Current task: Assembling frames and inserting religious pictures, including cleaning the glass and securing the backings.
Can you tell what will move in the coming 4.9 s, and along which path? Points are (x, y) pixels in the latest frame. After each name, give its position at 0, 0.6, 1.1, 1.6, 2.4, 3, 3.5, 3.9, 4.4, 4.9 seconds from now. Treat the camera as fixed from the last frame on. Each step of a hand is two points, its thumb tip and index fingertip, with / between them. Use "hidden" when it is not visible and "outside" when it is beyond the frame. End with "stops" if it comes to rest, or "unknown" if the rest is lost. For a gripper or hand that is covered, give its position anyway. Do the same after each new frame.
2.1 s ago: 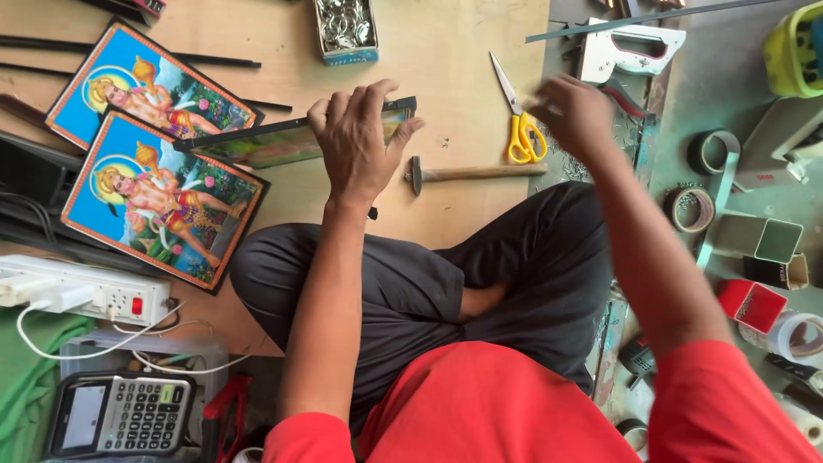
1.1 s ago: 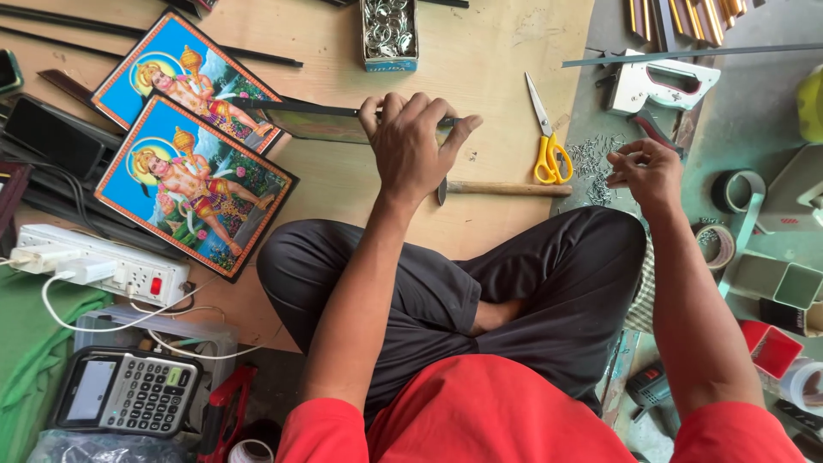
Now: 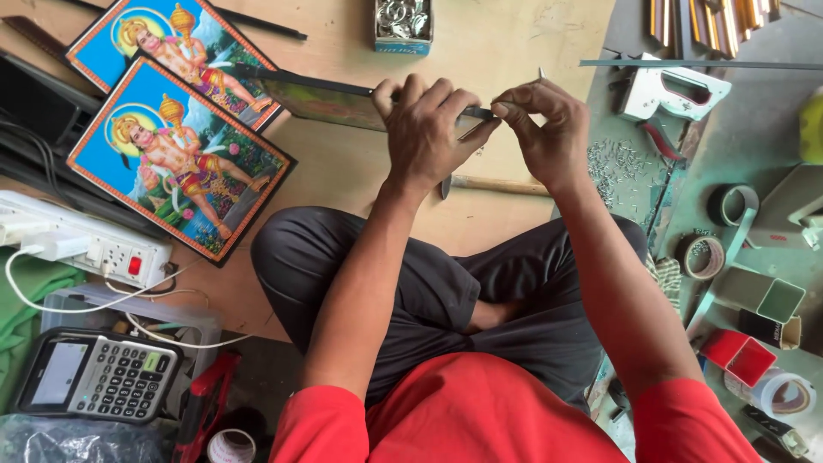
framed green deity picture: (354, 103) (350, 100) (360, 97) (362, 99) (367, 97) (391, 98) (491, 110) (493, 113) (474, 123) (459, 113)
wooden-handled hammer: (495, 185) (495, 185) (495, 185) (585, 121) (574, 116) (503, 205) stops
left hand: (498, 120)/(473, 108) (488, 113)/(476, 105) (490, 108)/(480, 106) (489, 106)/(480, 106) (486, 109)/(481, 96) (467, 94)/(469, 72) (409, 102)/(397, 81) (411, 101)/(421, 92) (413, 109)/(405, 89) (408, 105)/(410, 94)
right hand: (494, 106)/(501, 104) (484, 113)/(487, 101) (503, 189)/(497, 150) (598, 166)/(614, 127) (601, 170)/(598, 130) (574, 164)/(569, 152) (613, 171)/(616, 168) (641, 171)/(642, 167) (471, 102)/(483, 90) (417, 95)/(424, 86)

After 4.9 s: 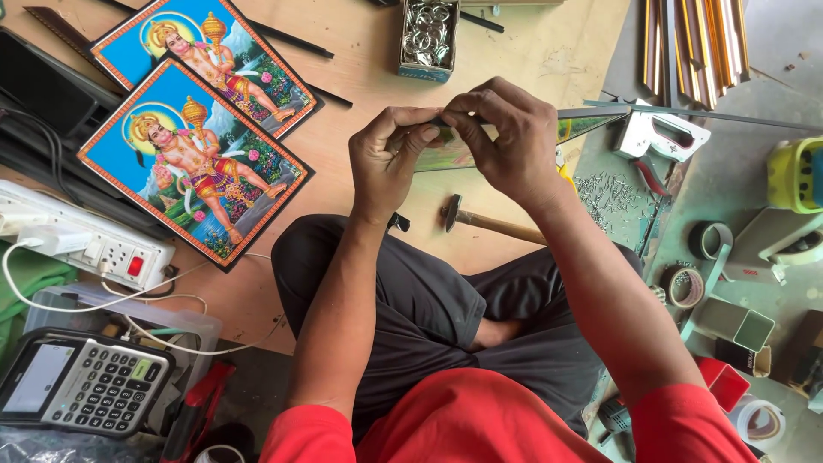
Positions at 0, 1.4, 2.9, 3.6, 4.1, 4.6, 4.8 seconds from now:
framed green deity picture: (482, 138) (507, 135) (417, 112) (443, 124) (452, 132) (460, 132) (449, 130)
wooden-handled hammer: (496, 225) (538, 143) (517, 221) stops
small black corner piece: hidden hidden hidden (579, 128) (541, 150) (555, 153) (548, 139)
left hand: (434, 127)/(435, 116) (439, 127)/(439, 123) (538, 140)/(495, 114) (570, 162)/(531, 133) (569, 179)/(543, 130) (565, 160)/(555, 142) (556, 149)/(551, 129)
right hand: (444, 117)/(453, 109) (575, 192)/(583, 154) (623, 126)/(621, 113) (593, 133)/(605, 129) (564, 169)/(561, 140) (598, 194)/(604, 182) (608, 187)/(612, 183)

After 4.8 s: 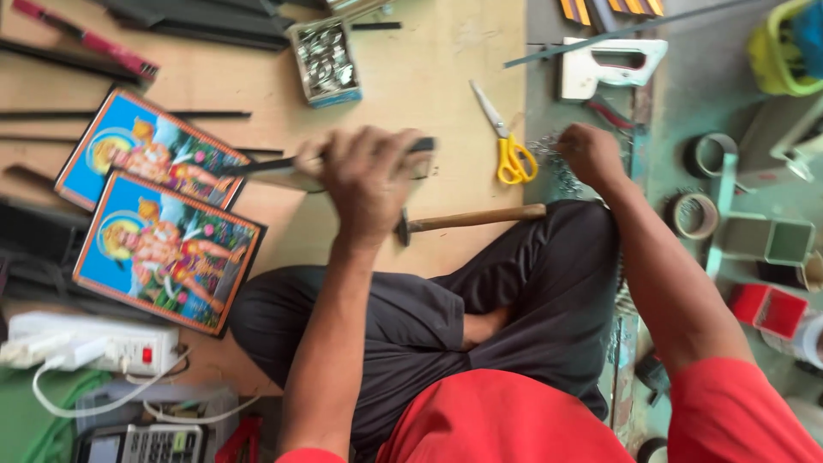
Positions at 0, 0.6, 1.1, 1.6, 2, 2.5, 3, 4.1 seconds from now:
framed green deity picture: (321, 167) (317, 167) (309, 169) (309, 159) (316, 159) (327, 158) (307, 164) (297, 165)
small black corner piece: (422, 144) (433, 152) (428, 149) (424, 146) (429, 150) (445, 154) (421, 146) hidden
left hand: (435, 150)/(420, 134) (434, 159)/(428, 141) (432, 130)/(406, 147) (414, 132)/(403, 139) (423, 134)/(413, 142) (463, 169)/(424, 149) (440, 153)/(412, 138) (416, 146)/(406, 142)
right hand: (556, 148)/(560, 143) (567, 139)/(565, 132) (567, 136)/(569, 130) (537, 144)/(540, 139) (555, 128)/(561, 121) (489, 132)/(490, 128) (429, 139)/(431, 133) (439, 152)/(419, 137)

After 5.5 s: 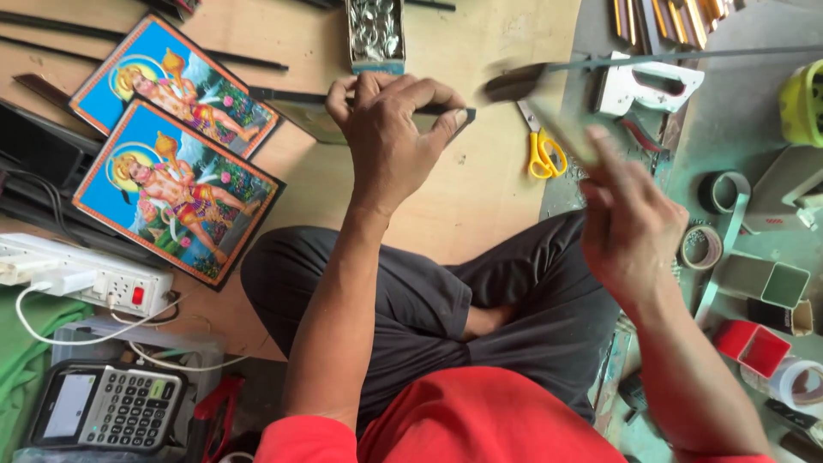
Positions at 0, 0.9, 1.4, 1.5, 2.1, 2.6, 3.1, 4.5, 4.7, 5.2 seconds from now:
framed green deity picture: (347, 117) (359, 118) (371, 117) (377, 113) (468, 136) (477, 134) (487, 135) (482, 137) (485, 137) (492, 139)
wooden-handled hammer: (556, 122) (543, 127) (497, 222) (482, 240) (470, 263) (470, 263) (470, 263) (459, 260) (459, 261) (454, 160)
left hand: (470, 114)/(459, 112) (456, 114)/(457, 96) (467, 109)/(460, 92) (465, 98)/(461, 82) (379, 147)/(374, 131) (384, 130)/(394, 124) (395, 139)/(394, 130) (391, 143)/(390, 137) (393, 144)/(392, 141) (397, 145)/(395, 141)
right hand: (593, 180)/(597, 137) (597, 174)/(583, 134) (514, 238)/(507, 224) (504, 245)/(501, 238) (602, 169)/(607, 165) (648, 149)/(650, 151) (576, 165)/(569, 130) (454, 256)/(454, 233) (465, 274)/(451, 249) (490, 199)/(488, 153)

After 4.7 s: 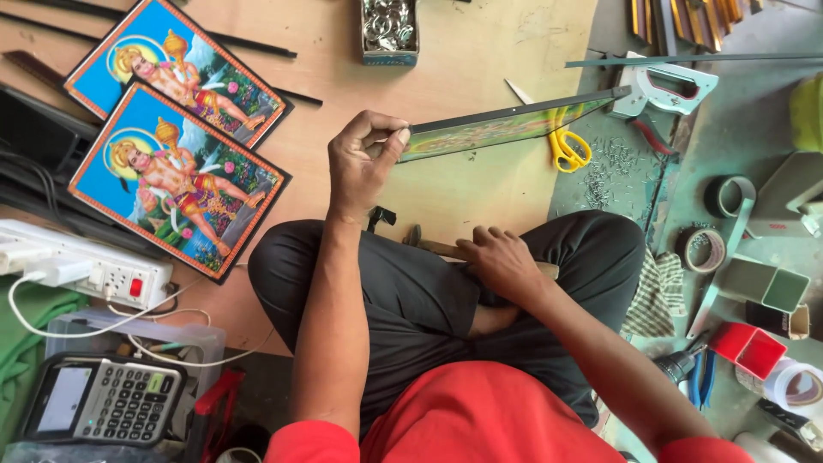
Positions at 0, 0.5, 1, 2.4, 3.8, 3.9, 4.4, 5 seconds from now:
framed green deity picture: (502, 129) (509, 131) (507, 127) (496, 130) (468, 118) (474, 115) (490, 141) (436, 119)
wooden-handled hammer: (468, 255) (477, 151) (481, 135) (471, 148) (587, 202) stops
checkered cloth: (657, 296) (657, 296) (657, 296) (657, 296) (541, 94) (453, 90) (522, 120) (535, 112)
left hand: (406, 133)/(405, 130) (410, 134)/(408, 130) (408, 135)/(407, 133) (401, 136)/(376, 127) (474, 87)/(463, 70) (472, 91)/(466, 71) (450, 85)/(436, 65) (382, 87)/(382, 72)
right hand: (472, 268)/(458, 243) (506, 193)/(508, 146) (525, 177)/(524, 151) (516, 179)/(518, 135) (537, 159)/(561, 100) (468, 127)/(480, 53) (505, 151)/(537, 124) (493, 119)/(514, 102)

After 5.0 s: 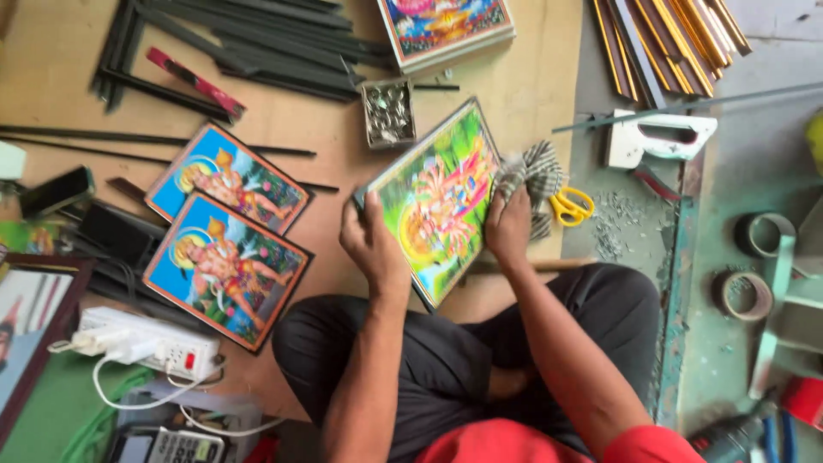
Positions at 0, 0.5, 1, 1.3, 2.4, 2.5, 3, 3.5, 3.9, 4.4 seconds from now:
framed green deity picture: (433, 202) (442, 212) (405, 263) (408, 280) (428, 197) (418, 197) (371, 203) (441, 197) (446, 180) (465, 186)
checkered cloth: (530, 180) (493, 197) (405, 315) (464, 176) (577, 256) stops
framed blue Hanuman picture: (228, 270) (228, 270) (228, 270) (228, 270) (227, 279) (228, 272) (223, 194) (248, 171) (216, 196) (459, 150)
framed blue Hanuman picture: (229, 185) (229, 185) (229, 185) (229, 185) (229, 185) (229, 185) (229, 185) (229, 185) (210, 223) (445, 119)
left hand: (371, 193)/(372, 179) (430, 197)/(424, 178) (337, 258)/(345, 251) (332, 266)/(353, 245) (218, 306)/(187, 333) (227, 296)/(206, 326) (198, 220)/(196, 235) (208, 175)/(149, 197) (167, 227)/(137, 215) (381, 174)/(383, 156)
right hand: (495, 189)/(512, 171) (472, 234)/(486, 186) (416, 352)/(386, 318) (471, 206)/(470, 183) (486, 228)/(492, 219) (478, 217)/(486, 216) (430, 203)/(430, 208) (500, 215)/(501, 222) (510, 205)/(509, 191) (500, 196)/(516, 171)

